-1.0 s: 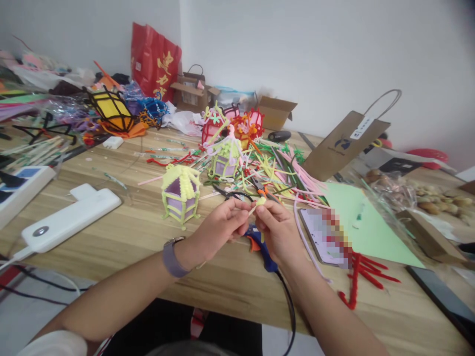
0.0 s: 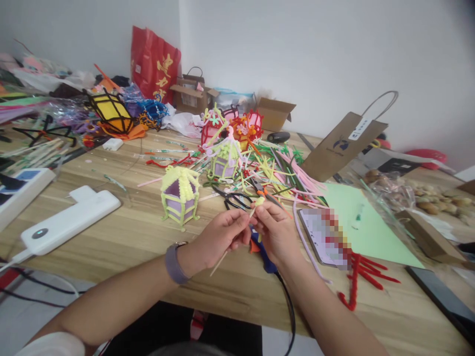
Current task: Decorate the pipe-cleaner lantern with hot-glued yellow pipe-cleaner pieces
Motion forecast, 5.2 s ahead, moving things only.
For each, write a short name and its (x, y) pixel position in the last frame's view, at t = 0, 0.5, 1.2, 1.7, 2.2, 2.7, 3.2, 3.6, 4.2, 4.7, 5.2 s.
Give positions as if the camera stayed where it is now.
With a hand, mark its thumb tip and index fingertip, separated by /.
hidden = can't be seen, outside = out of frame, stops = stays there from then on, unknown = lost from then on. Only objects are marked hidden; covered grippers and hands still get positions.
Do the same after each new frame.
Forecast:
wooden stick wrapped with yellow pipe cleaner: (249, 215) (250, 212) (252, 214) (255, 220) (253, 213) (255, 222) (254, 221) (255, 219) (252, 217) (271, 256) (275, 250)
left hand: (255, 214)/(253, 228) (254, 216)/(247, 225) (258, 218)/(252, 229) (258, 224)/(254, 238) (255, 219)/(249, 231) (259, 224)/(254, 237) (258, 224)/(254, 237) (260, 223)/(255, 232) (257, 220)/(253, 232) (246, 215)/(257, 206) (246, 220)/(256, 219)
right hand: (255, 206)/(254, 211) (256, 203)/(252, 207) (260, 202)/(254, 205) (265, 207)/(255, 207) (260, 206)/(253, 205) (263, 210)/(259, 213) (262, 209)/(254, 210) (260, 207)/(255, 211) (256, 209)/(251, 208) (254, 224)/(251, 238) (251, 220)/(246, 237)

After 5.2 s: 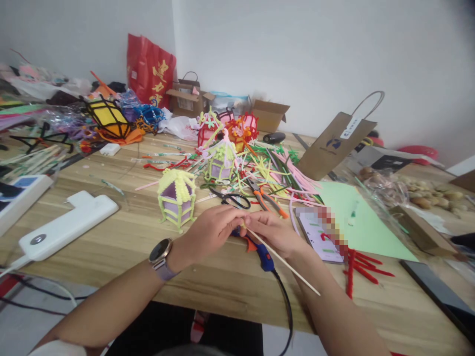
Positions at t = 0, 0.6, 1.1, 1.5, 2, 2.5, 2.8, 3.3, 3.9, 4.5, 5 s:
wooden stick wrapped with yellow pipe cleaner: (269, 247) (277, 250) (268, 263) (258, 205) (266, 266) (255, 211) (246, 221) (269, 220) (288, 276) (247, 215) (268, 205)
left hand: (241, 219)/(250, 218) (241, 234)/(239, 243) (236, 234)/(234, 239) (230, 208)/(225, 221) (237, 235)/(239, 242) (231, 205)/(234, 211) (232, 221)/(236, 224) (232, 208)/(237, 209) (241, 232)/(245, 238) (236, 218)/(238, 218) (235, 210)/(237, 214)
right hand: (245, 219)/(241, 236) (255, 238)/(253, 244) (263, 238)/(261, 249) (239, 237)/(239, 245) (265, 226)/(259, 231) (233, 231)/(237, 246) (256, 220)/(254, 225) (239, 225)/(234, 238) (255, 232)/(255, 245) (251, 218)/(253, 228) (261, 210)/(262, 210)

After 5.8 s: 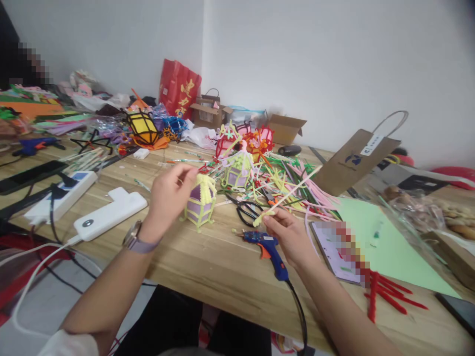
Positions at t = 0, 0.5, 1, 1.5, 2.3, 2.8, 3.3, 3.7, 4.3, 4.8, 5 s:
wooden stick wrapped with yellow pipe cleaner: (286, 198) (225, 164) (216, 160) (214, 160) (216, 160) (268, 185) (268, 206) (250, 227) (278, 237) (264, 194) (271, 192)
left hand: (196, 173)/(196, 177) (197, 182)/(204, 173) (199, 188)/(205, 177) (200, 191)/(206, 178) (190, 186)/(201, 181) (239, 214)/(245, 221) (242, 214)/(238, 228) (240, 231)/(240, 235) (247, 224)/(245, 236) (252, 222)/(247, 234) (251, 218)/(245, 233)
right hand: (262, 216)/(265, 221) (205, 189)/(209, 195) (206, 193)/(207, 201) (207, 196)/(208, 205) (207, 194)/(210, 206) (239, 210)/(236, 213) (251, 219)/(249, 219) (250, 228)/(250, 233) (253, 225)/(254, 235) (253, 221)/(254, 227) (256, 216)/(259, 225)

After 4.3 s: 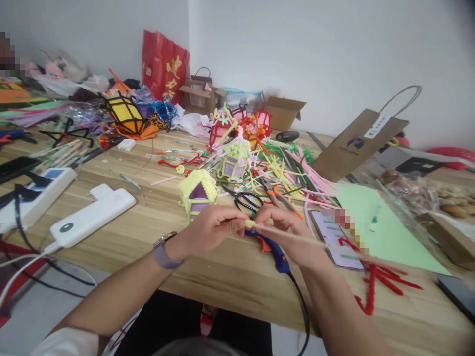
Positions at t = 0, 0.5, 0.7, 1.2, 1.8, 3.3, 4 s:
wooden stick wrapped with yellow pipe cleaner: (282, 233) (265, 185) (272, 183) (278, 198) (254, 166) (258, 199) (259, 199)
blue hot glue gun: (272, 246) (272, 246) (272, 246) (272, 246) (272, 246) (289, 214) (290, 213)
left hand: (247, 221)/(245, 233) (252, 218)/(246, 230) (251, 214)/(245, 229) (251, 216)/(245, 224) (243, 198)/(245, 207) (244, 212)/(246, 218) (243, 211)/(245, 220)
right hand: (254, 222)/(255, 231) (253, 215)/(254, 222) (256, 210)/(259, 219) (255, 217)/(257, 225) (279, 228)/(287, 240) (281, 220)/(280, 234) (280, 219)/(278, 232)

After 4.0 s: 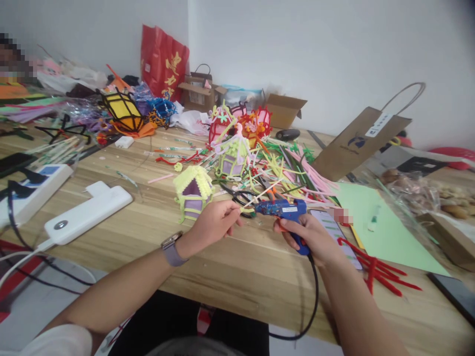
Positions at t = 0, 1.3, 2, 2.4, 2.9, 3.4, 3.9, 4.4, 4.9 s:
wooden stick wrapped with yellow pipe cleaner: (257, 198) (256, 197) (256, 198) (256, 198) (255, 200) (249, 159) (261, 180) (262, 193) (250, 218)
blue hot glue gun: (288, 213) (290, 215) (290, 216) (291, 216) (293, 214) (279, 232) (257, 244) stops
left hand: (240, 210)/(242, 219) (241, 210)/(240, 224) (240, 212)/(239, 225) (240, 212)/(239, 225) (242, 213)/(240, 226) (238, 194)/(235, 193) (243, 204)/(241, 217) (243, 209)/(239, 224) (239, 221)/(244, 227)
right hand: (277, 219)/(276, 232) (275, 220)/(278, 236) (274, 222)/(282, 242) (272, 223)/(284, 242) (271, 221)/(282, 237) (268, 235)/(277, 242) (264, 217)/(267, 219) (256, 214)/(253, 213) (255, 218)/(255, 225)

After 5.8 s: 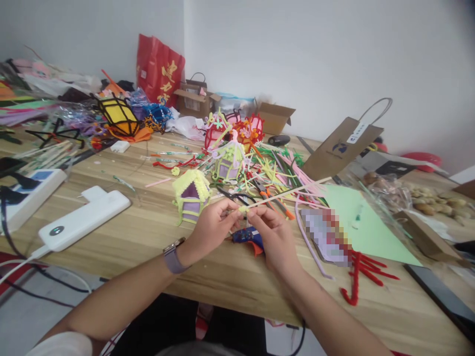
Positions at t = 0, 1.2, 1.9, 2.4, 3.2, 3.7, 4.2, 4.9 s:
wooden stick wrapped with yellow pipe cleaner: (276, 198) (268, 202) (190, 143) (204, 155) (196, 154) (197, 157) (198, 154) (194, 151)
left hand: (243, 212)/(241, 218) (238, 213)/(237, 221) (187, 188)/(188, 187) (192, 189)/(189, 200) (191, 189)/(189, 202) (192, 193)/(190, 204) (193, 193)/(189, 203) (184, 192)/(184, 196)
right hand: (248, 212)/(247, 217) (254, 235)/(243, 224) (204, 195)/(205, 186) (199, 199)/(201, 190) stops

